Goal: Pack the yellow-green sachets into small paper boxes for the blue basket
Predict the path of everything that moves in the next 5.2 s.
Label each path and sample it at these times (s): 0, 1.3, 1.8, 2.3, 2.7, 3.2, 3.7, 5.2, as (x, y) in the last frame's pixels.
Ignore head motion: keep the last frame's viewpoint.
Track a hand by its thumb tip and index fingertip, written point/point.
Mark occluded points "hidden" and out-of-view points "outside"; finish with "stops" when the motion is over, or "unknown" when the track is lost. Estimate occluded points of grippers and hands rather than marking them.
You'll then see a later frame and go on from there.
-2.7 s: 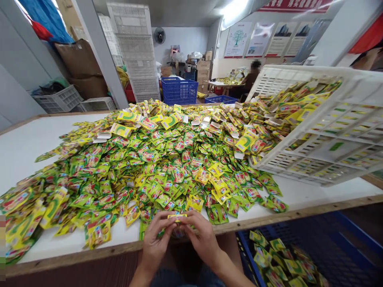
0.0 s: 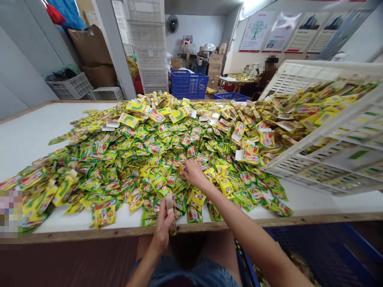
small yellow paper box: (171, 210) (181, 213) (181, 212) (182, 213) (180, 215) (253, 233) hidden hidden
small yellow paper box: (250, 153) (250, 153) (250, 153) (250, 153) (250, 153) (250, 153) (250, 149) (167, 211)
yellow-green sachet: (184, 170) (193, 200) hidden hidden hidden hidden hidden hidden
yellow-green sachet: (196, 199) (196, 199) (196, 199) (196, 199) (196, 199) (196, 199) (196, 199) (195, 206)
left hand: (172, 210)/(172, 196) (192, 215)/(186, 202) (178, 213)/(173, 205) (178, 213)/(181, 209) (178, 207)/(181, 205) (173, 208)/(170, 195) (172, 209)/(170, 198) (178, 207)/(176, 204)
right hand: (181, 172)/(182, 166) (187, 206)/(186, 210) (190, 212)/(186, 208) (186, 214)/(182, 209) (186, 207)/(185, 205) (240, 209)/(236, 212) (247, 166)/(246, 155) (196, 210)/(193, 206)

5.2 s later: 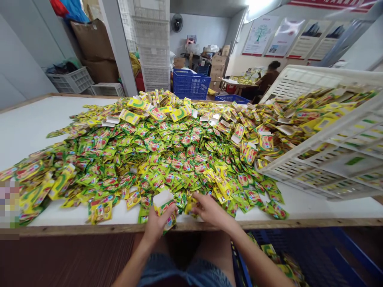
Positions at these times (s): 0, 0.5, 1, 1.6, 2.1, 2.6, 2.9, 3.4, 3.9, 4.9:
small yellow paper box: (165, 208) (178, 213) (180, 216) (182, 212) (179, 212) (179, 207) (180, 208) (180, 210) (179, 211) (182, 209)
yellow-green sachet: (192, 205) (180, 196) (180, 205) (184, 200) hidden hidden hidden hidden hidden hidden
left hand: (175, 205)/(174, 202) (190, 213)/(184, 208) (191, 215)/(190, 213) (193, 215)/(192, 210) (189, 218)/(193, 202) (188, 212)/(185, 197) (187, 209)/(185, 195) (178, 209)/(174, 199) (175, 205)/(174, 197) (179, 207)/(178, 199)
right hand: (193, 209)/(191, 204) (186, 196)/(183, 197) (187, 204)/(182, 206) (187, 203)/(186, 199) (181, 206)/(179, 209) (181, 206)/(182, 209) (182, 206)/(177, 202) (188, 205)/(185, 201) (188, 203)/(183, 198) (187, 203)/(185, 200)

